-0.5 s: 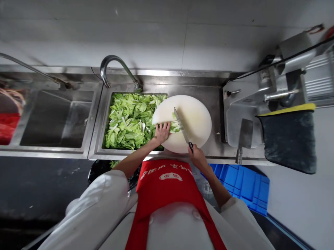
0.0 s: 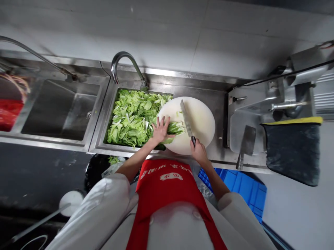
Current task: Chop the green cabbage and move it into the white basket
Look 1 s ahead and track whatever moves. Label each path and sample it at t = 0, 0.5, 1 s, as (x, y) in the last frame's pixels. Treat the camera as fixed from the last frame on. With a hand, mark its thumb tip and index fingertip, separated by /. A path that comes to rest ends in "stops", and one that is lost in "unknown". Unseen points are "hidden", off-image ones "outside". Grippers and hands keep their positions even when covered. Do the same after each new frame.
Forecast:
black-handled cleaver: (187, 123) (170, 129) (189, 123)
left hand: (173, 134)/(168, 118) (170, 139)/(165, 126) (156, 130)/(146, 117)
right hand: (191, 142)/(192, 143) (176, 148)/(178, 149) (193, 144)/(195, 146)

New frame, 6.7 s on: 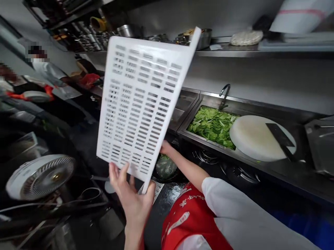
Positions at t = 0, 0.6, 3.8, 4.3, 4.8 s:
white perforated plastic basket: (141, 111) (177, 116) (186, 104) stops
left hand: (153, 179)/(131, 164) (185, 137)/(181, 136) (206, 125)/(206, 123) unknown
right hand: (159, 136)/(158, 137) (199, 113)/(199, 111) (213, 117)/(212, 116) unknown

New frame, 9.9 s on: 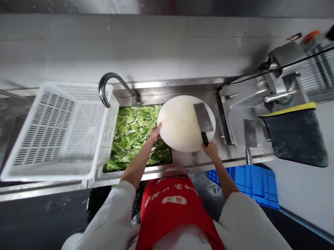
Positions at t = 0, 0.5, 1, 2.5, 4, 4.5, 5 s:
black-handled cleaver: (204, 122) (202, 121) (205, 129) (169, 124) (188, 124) (201, 143) (183, 134)
curved steel faucet: (112, 76) hidden hidden (125, 74) stops
right hand: (203, 144)/(208, 146) (199, 138)/(203, 130) (208, 139)/(210, 141) (175, 131)/(178, 135) (190, 132)/(193, 136) (203, 159)/(202, 148) (185, 145)/(184, 134)

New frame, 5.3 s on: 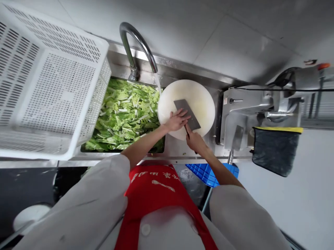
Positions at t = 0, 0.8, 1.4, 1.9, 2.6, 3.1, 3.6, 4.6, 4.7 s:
black-handled cleaver: (187, 118) (182, 133) (174, 127) (195, 138) (189, 112) (186, 111) (183, 102) (164, 118) (186, 115)
left hand: (186, 122)/(190, 119) (180, 129)/(184, 125) (172, 130)/(176, 123) (193, 142)/(197, 135) (187, 118)/(190, 113) (185, 116)/(188, 112) (180, 111)/(184, 105) (127, 163)/(131, 159) (124, 166)/(128, 162)
right hand: (187, 136)/(188, 123) (182, 145)/(183, 131) (177, 144)/(175, 131) (196, 156)/(196, 143) (188, 132)/(190, 118) (186, 131)/(188, 116) (184, 120)/(184, 107) (168, 132)/(167, 126) (187, 131)/(185, 132)

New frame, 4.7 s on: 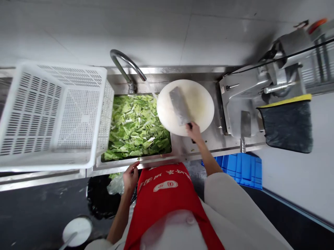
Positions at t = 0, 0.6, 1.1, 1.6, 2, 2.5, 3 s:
black-handled cleaver: (182, 110) (193, 127) (200, 111) (165, 111) (154, 106) (162, 101) (188, 106)
white perforated plastic basket: (59, 117) (59, 117) (59, 117) (59, 117) (59, 117) (59, 117) (66, 121)
left hand: (136, 167)/(139, 163) (135, 171)/(138, 166) (128, 178)/(132, 174) (130, 178)/(134, 173) (124, 185)/(128, 180) (129, 168)/(134, 164) (101, 149)/(87, 143)
right hand: (186, 125)/(186, 126) (192, 137)/(193, 142) (198, 118)/(199, 124) (170, 120)/(174, 124) (158, 113)/(163, 116) (171, 112)/(172, 107) (191, 119)/(194, 118)

